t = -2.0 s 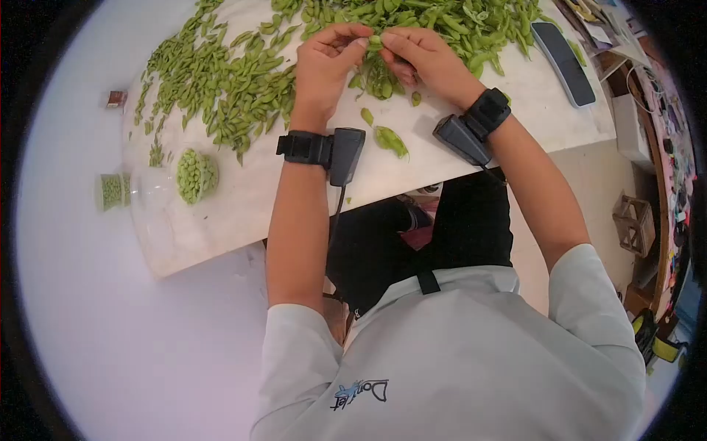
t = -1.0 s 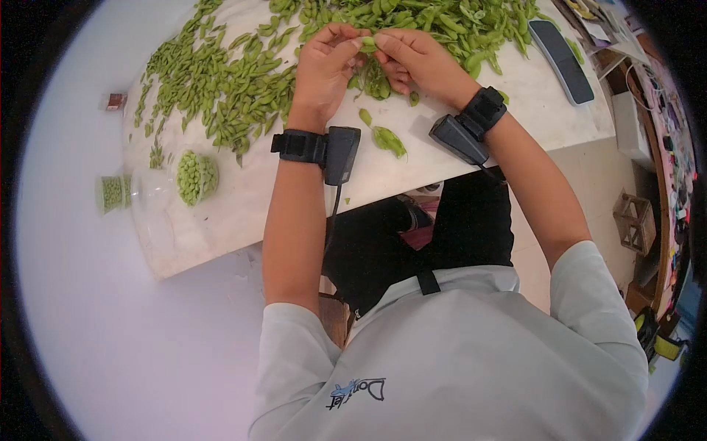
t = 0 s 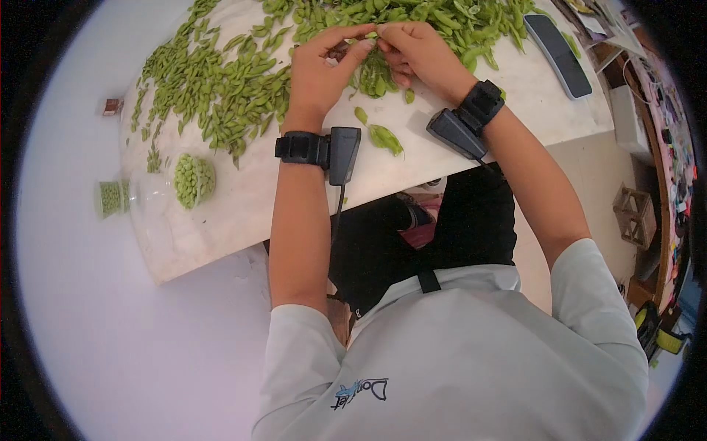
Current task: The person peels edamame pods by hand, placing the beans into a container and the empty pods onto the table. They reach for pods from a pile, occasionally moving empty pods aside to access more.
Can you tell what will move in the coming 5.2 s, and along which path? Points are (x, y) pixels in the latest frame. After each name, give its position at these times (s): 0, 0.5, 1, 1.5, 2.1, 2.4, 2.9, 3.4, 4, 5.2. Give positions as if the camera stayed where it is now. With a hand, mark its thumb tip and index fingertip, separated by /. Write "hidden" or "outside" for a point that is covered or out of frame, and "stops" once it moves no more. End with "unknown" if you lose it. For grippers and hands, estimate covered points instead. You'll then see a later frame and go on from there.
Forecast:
green edamame pod: (371, 36) (366, 37) (370, 44) (383, 49) (375, 62) hidden hidden hidden hidden hidden
green edamame pod: hidden hidden hidden hidden hidden (366, 71) (378, 77) (377, 80) (380, 84) hidden
left hand: (365, 47)/(367, 31) (363, 36)/(362, 29) (366, 55)/(362, 41) (289, 79)/(281, 65) (191, 149)/(176, 133) (365, 91)/(354, 69) (387, 89)/(370, 70) (378, 90)/(369, 79) (380, 96)/(376, 86) (348, 44)/(344, 41)
right hand: (382, 32)/(387, 57) (371, 38)/(376, 60) (379, 35)/(381, 60) (383, 36)/(384, 62) (385, 57)/(371, 63) (382, 72)/(373, 79) (383, 76)/(384, 87) (385, 75)/(394, 97) (385, 82)/(399, 105) (345, 33)/(370, 46)

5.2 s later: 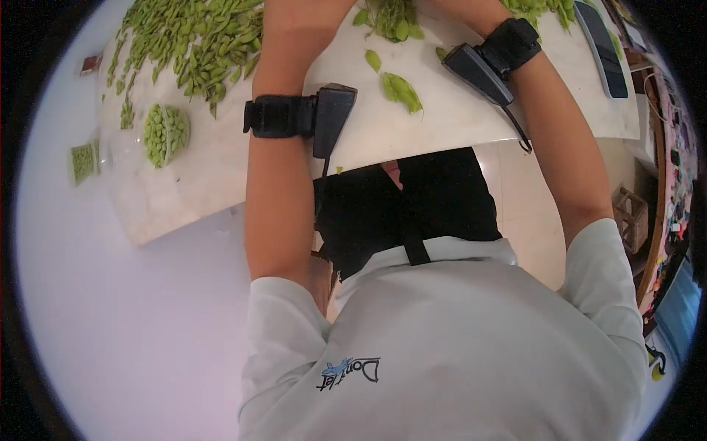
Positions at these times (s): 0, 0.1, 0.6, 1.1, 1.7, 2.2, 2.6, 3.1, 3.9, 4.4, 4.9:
left hand: outside outside outside outside outside outside outside/(370, 0) outside outside outside outside

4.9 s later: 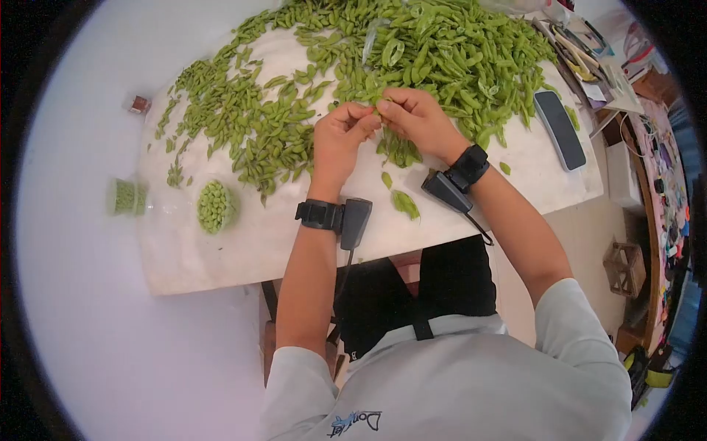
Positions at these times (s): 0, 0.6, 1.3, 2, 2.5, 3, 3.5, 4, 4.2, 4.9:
green edamame pod: (376, 108) (344, 98) (373, 114) (354, 110) (365, 109) (372, 102) (373, 110) (373, 114) (372, 111) (373, 165)
left hand: (374, 116)/(373, 117) (338, 100)/(348, 97) (383, 123)/(377, 118) (358, 111)/(358, 110) (358, 107)/(361, 109) (364, 105)/(364, 93) (364, 108)/(372, 112) stops
right hand: (379, 105)/(393, 124) (389, 96)/(400, 115) (381, 107)/(398, 122) (388, 94)/(392, 101) (376, 115)/(368, 106) (382, 105)/(376, 100) (382, 109)/(374, 104) (382, 113)/(378, 112) stops

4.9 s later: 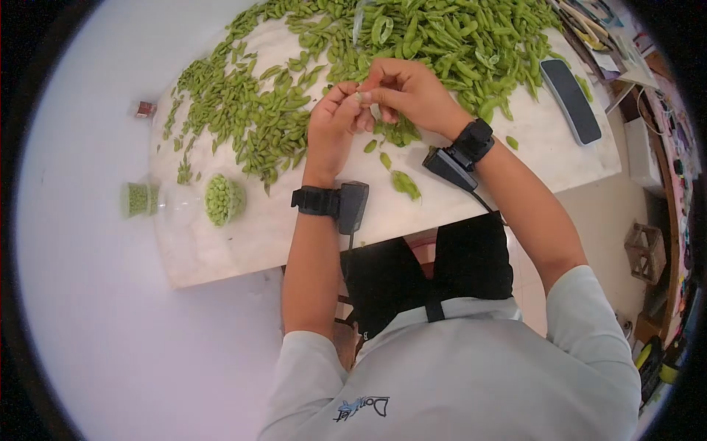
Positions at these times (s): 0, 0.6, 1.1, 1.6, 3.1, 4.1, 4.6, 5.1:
green edamame pod: hidden hidden hidden hidden hidden (320, 40) (374, 62) (364, 69)
left hand: (354, 93)/(360, 91) (351, 97)/(353, 89) (220, 169)/(220, 164) (222, 180)/(218, 172) (315, 46)/(310, 39) (323, 44)/(321, 39) (370, 71)/(366, 53) (356, 73)/(367, 55)
right hand: (365, 94)/(366, 95) (364, 101)/(364, 99) (372, 81)/(374, 78) (384, 67)/(375, 63) (382, 67)/(380, 68) (381, 65)/(379, 68) (377, 69)/(378, 62) (372, 78)/(375, 88)

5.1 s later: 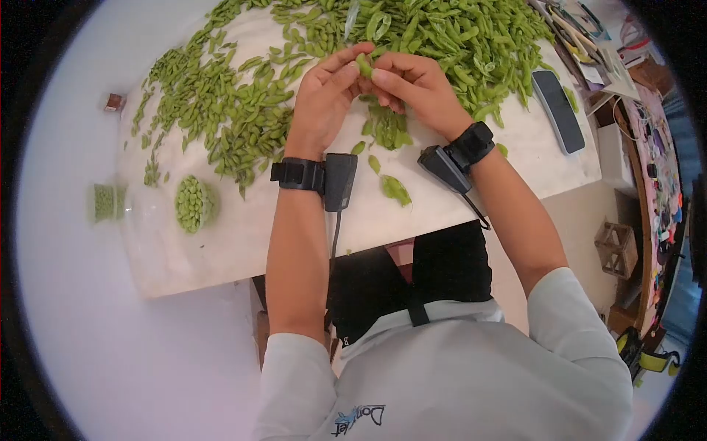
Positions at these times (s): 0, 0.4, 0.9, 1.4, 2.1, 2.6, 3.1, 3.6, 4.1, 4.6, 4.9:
green edamame pod: (365, 65) (360, 65) (365, 65) (374, 64) (314, 45) (366, 59) (363, 64) (373, 67) (377, 61) (383, 69) (382, 63)
left hand: (355, 69)/(367, 50) (361, 70)/(353, 55) (368, 72)/(352, 62) (369, 72)/(365, 57) (316, 49)/(323, 39) (366, 64)/(369, 53) (359, 63)/(361, 69) (362, 64)/(369, 70) (375, 71)/(371, 52) (382, 81)/(375, 71) (375, 72)/(365, 66)
right hand: (375, 76)/(375, 87) (377, 70)/(386, 83) (387, 57)/(385, 80) (384, 61)/(390, 83) (391, 53)/(399, 72) (380, 62)/(381, 75) (374, 69)/(379, 88) (379, 68)/(380, 99) (388, 60)/(394, 87) (386, 58)/(385, 67) (388, 57)/(393, 75)

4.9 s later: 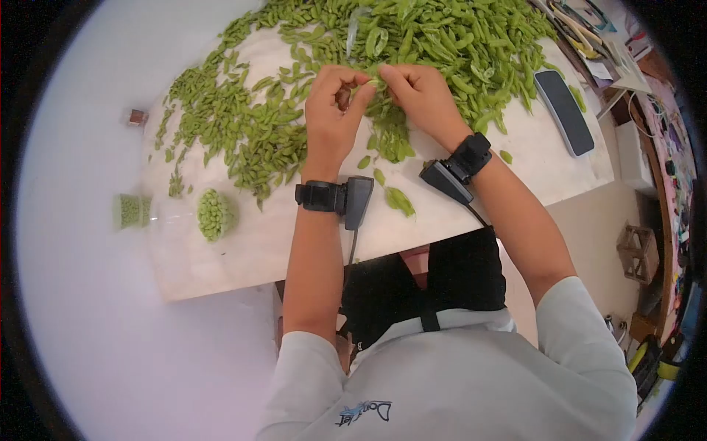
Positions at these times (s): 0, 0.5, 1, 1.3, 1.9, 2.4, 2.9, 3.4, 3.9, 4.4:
green edamame pod: hidden hidden hidden (286, 89) (379, 83) (370, 86) (365, 89) (364, 84) hidden hidden
left hand: (371, 90)/(361, 85) (208, 211)/(199, 212) (276, 103)/(269, 99) (296, 95)/(288, 91) (382, 91)/(376, 76) (378, 95)/(368, 98) (374, 95)/(364, 85) (364, 89)/(357, 79) (356, 86)/(359, 88) (359, 90)/(365, 97)
right hand: (382, 74)/(392, 90) (385, 73)/(384, 77) (387, 75)/(383, 72) (388, 74)/(385, 72) (386, 67)/(387, 91) (374, 80)/(395, 95) (372, 84)/(389, 93) (402, 50)/(405, 58) (374, 89)/(372, 98) (374, 92)/(379, 109)

